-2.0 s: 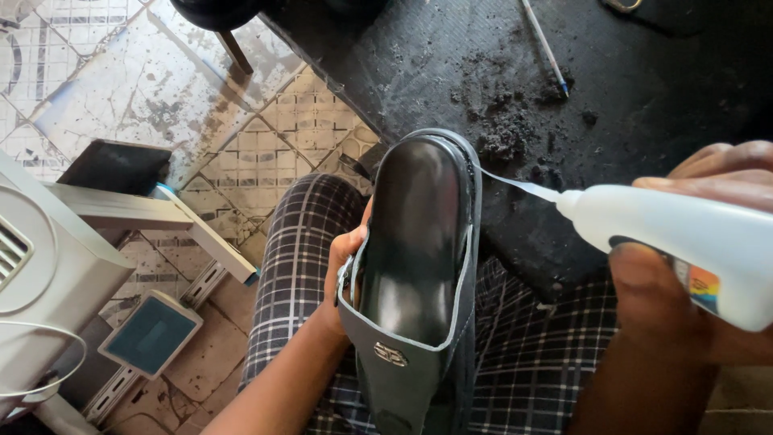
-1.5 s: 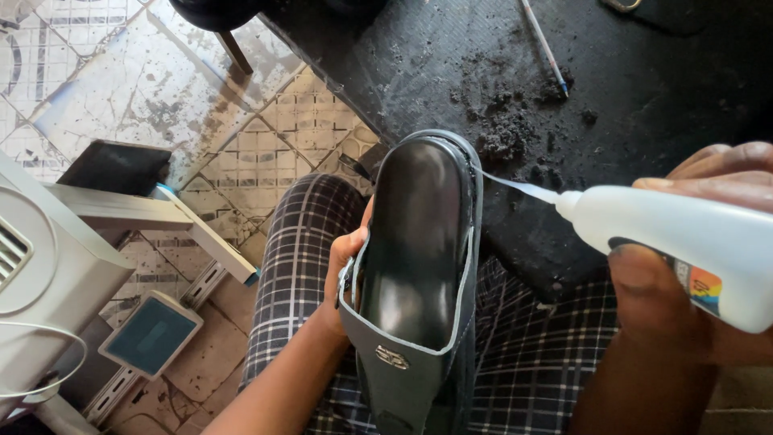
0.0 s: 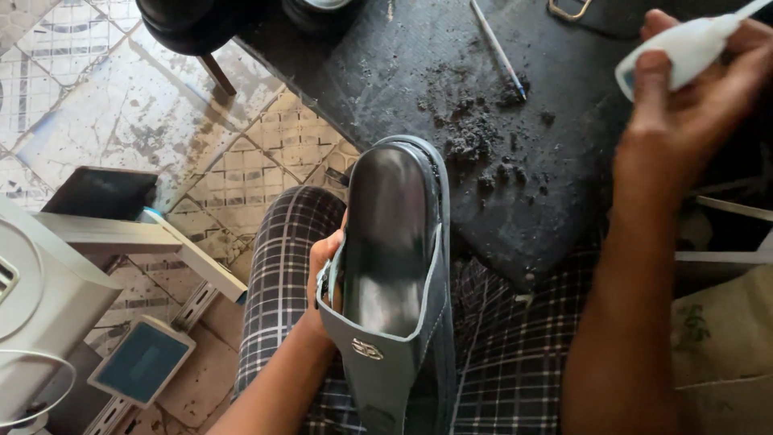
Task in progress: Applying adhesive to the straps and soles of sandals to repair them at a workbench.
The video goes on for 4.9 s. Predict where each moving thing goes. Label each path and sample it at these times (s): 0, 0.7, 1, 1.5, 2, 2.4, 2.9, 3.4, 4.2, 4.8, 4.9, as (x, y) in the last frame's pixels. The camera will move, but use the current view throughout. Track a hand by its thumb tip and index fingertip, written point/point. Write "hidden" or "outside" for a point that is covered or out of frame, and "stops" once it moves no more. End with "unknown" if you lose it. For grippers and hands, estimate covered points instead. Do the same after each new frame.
white glue bottle: (676, 56) (628, 77) stops
left hand: (341, 234)/(379, 206) (338, 234)/(373, 205) (339, 233)/(381, 220) (340, 234)/(374, 221) (342, 235)/(388, 207) (344, 238)/(386, 194) (344, 231)/(384, 201) (341, 234)/(378, 214) (337, 227)/(378, 210) (330, 225)/(380, 201) (332, 229)/(382, 214)
right hand: (653, 67)/(720, 32) (699, 99)/(724, 89) (505, 145)/(504, 131) (457, 173)/(452, 164) (469, 150)/(456, 126) (446, 172)/(441, 142) (440, 183)/(432, 143) (475, 138)/(470, 112) (435, 196)/(418, 140) (423, 197)/(411, 143) (423, 203)/(413, 147)

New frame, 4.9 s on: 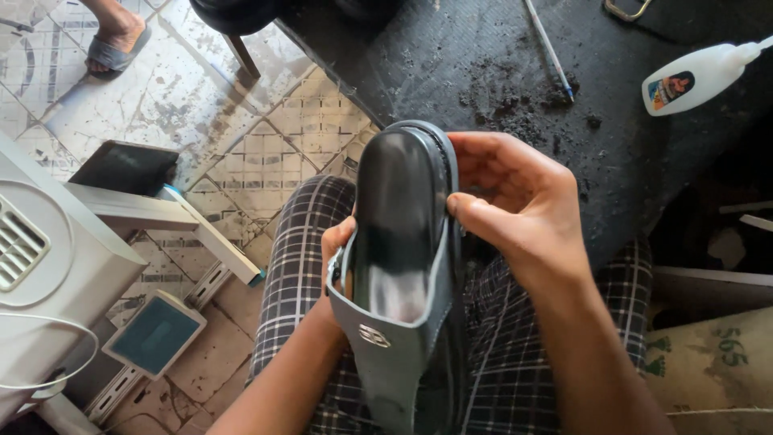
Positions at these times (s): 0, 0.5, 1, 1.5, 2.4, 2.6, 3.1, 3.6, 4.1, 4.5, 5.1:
black thong sandal with metal logo: (399, 288) (412, 303) (384, 278) (389, 289) (399, 297) (412, 310) (397, 293) (419, 318) (403, 301) (403, 300) (390, 285)
left hand: (350, 221)/(402, 209) (367, 232)/(407, 184) (341, 211)/(389, 190) (344, 219)/(387, 183) (354, 223)/(396, 180) (364, 234)/(404, 194) (349, 223)/(390, 177) (372, 240)/(416, 201) (360, 231)/(398, 178) (362, 225)/(403, 188) (344, 216)/(390, 191)
right hand: (450, 201)/(442, 142) (566, 124)/(504, 128) (464, 245)/(446, 126) (498, 152)/(481, 132) (454, 189)/(448, 154) (470, 158)/(469, 162) (447, 207)/(446, 161) (484, 134)/(483, 182) (583, 120)/(579, 119) (466, 150)/(457, 152) (461, 204)/(440, 153)

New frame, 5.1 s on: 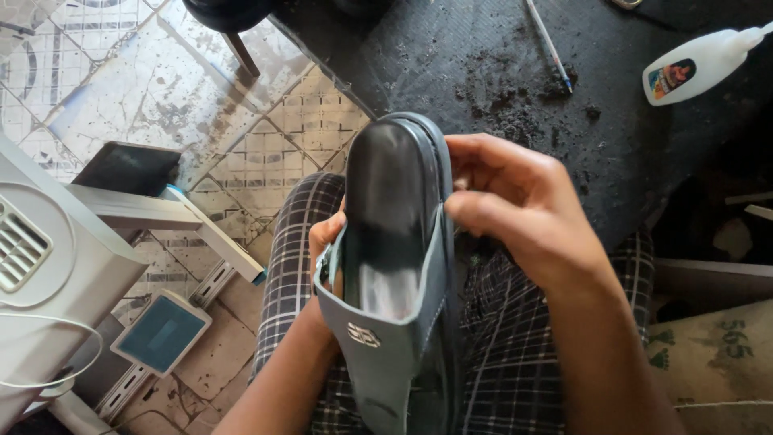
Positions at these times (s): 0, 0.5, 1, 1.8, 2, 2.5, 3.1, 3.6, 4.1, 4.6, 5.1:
black thong sandal with metal logo: (390, 283) (381, 275) (385, 286) (383, 297) (391, 315) (391, 301) (372, 281) (374, 286) (383, 287) (393, 306) (375, 280)
left hand: (343, 214)/(389, 188) (348, 217)/(394, 187) (356, 219)/(404, 184) (351, 220)/(407, 185) (358, 239)/(421, 189) (354, 235)/(413, 177) (332, 212)/(385, 188) (337, 216)/(397, 181) (340, 214)/(396, 172) (362, 226)/(409, 182) (336, 206)/(393, 173)
right hand: (459, 200)/(437, 149) (474, 161)/(463, 134) (449, 185)/(448, 134) (460, 198)/(443, 135) (471, 173)/(461, 155) (564, 129)/(564, 104) (431, 201)/(430, 134) (441, 178)/(439, 137) (448, 172)/(446, 138) (465, 152)/(467, 160) (533, 137)/(524, 131)

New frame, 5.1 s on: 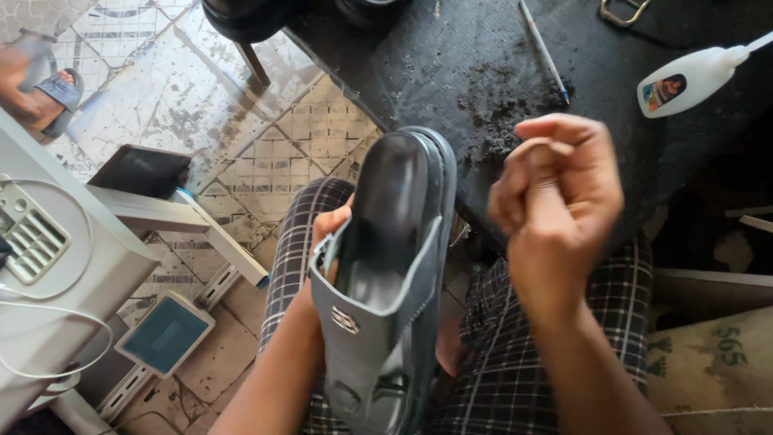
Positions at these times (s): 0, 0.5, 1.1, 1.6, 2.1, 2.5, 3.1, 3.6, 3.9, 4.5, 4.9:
black thong sandal with metal logo: (382, 282) (335, 274) (345, 276) (349, 279) (355, 280) (356, 293) (359, 291) (364, 298) (362, 291) (366, 303) (328, 304)
left hand: (345, 208)/(401, 178) (304, 207)/(365, 207) (320, 262)/(362, 254) (316, 303)/(356, 290) (326, 329)/(365, 308) (325, 217)/(380, 191) (338, 214)/(387, 181) (351, 216)/(394, 182) (340, 211)/(388, 180) (342, 218)/(395, 185) (299, 237)/(347, 210)
right hand: (537, 144)/(529, 138) (464, 176)/(446, 156) (481, 178)/(451, 156) (467, 178)/(448, 159) (416, 203)/(424, 128) (445, 180)/(441, 161) (451, 187)/(451, 160) (455, 170)/(454, 173) (502, 155)/(447, 155) (468, 159)/(463, 179) (463, 176)/(446, 190)

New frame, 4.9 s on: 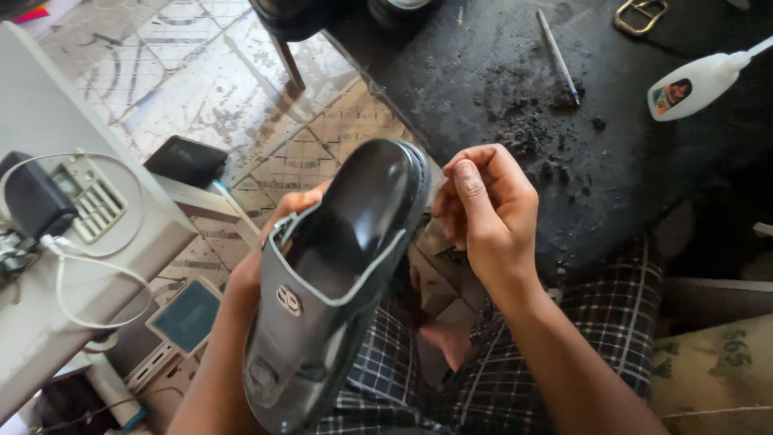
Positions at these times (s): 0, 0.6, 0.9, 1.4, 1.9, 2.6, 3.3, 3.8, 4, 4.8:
black thong sandal with metal logo: (335, 275) (325, 307) (331, 321) (325, 316) (319, 298) (342, 319) (375, 190) (362, 184) (290, 198) outside
left hand: (312, 211)/(358, 193) (307, 194)/(363, 187) (321, 206)/(379, 186) (313, 208)/(370, 191) (309, 199)/(352, 217) (314, 218)/(377, 191) (270, 164)/(294, 122) (372, 284)/(370, 246) (287, 269)/(284, 233) outside
right hand: (464, 160)/(449, 174) (422, 221)/(438, 165) (435, 220)/(426, 162) (489, 158)/(415, 193) (472, 161)/(405, 191) (458, 177)/(414, 190) (413, 230)/(401, 172) (418, 232)/(427, 174) (519, 207)/(501, 178) (579, 184)/(574, 187)

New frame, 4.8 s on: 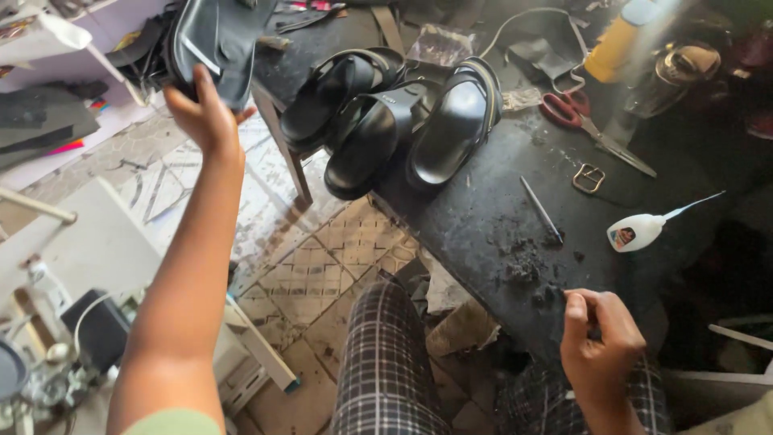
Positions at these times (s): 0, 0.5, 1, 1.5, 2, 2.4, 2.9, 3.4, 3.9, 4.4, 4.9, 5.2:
black thong sandal with metal logo: (223, 27) (283, 39) (289, 41) (285, 70) (285, 70) (285, 70) (285, 70) hidden hidden hidden hidden hidden
black cross-strap sandal with tan stripe: (332, 93) (332, 93) (332, 93) (328, 92) (336, 59) (294, 118) outside outside outside (436, 422) outside outside
left hand: (201, 67)/(187, 71) (237, 73)/(256, 80) (265, 100)/(267, 101) (297, 108)/(290, 110) (304, 79)/(296, 90) (227, 151)/(238, 139) (195, 392)/(226, 366) (220, 412)/(269, 364) outside outside outside outside
right hand: (578, 295)/(573, 296) (577, 290)/(572, 293) (581, 287)/(576, 293) (580, 293)/(576, 296) (574, 293)/(569, 298) (589, 299)/(581, 300) (462, 386)/(447, 328) outside/(470, 384) (466, 340)/(448, 337) (444, 328)/(427, 324) (457, 333)/(433, 327) (447, 329)/(431, 325)

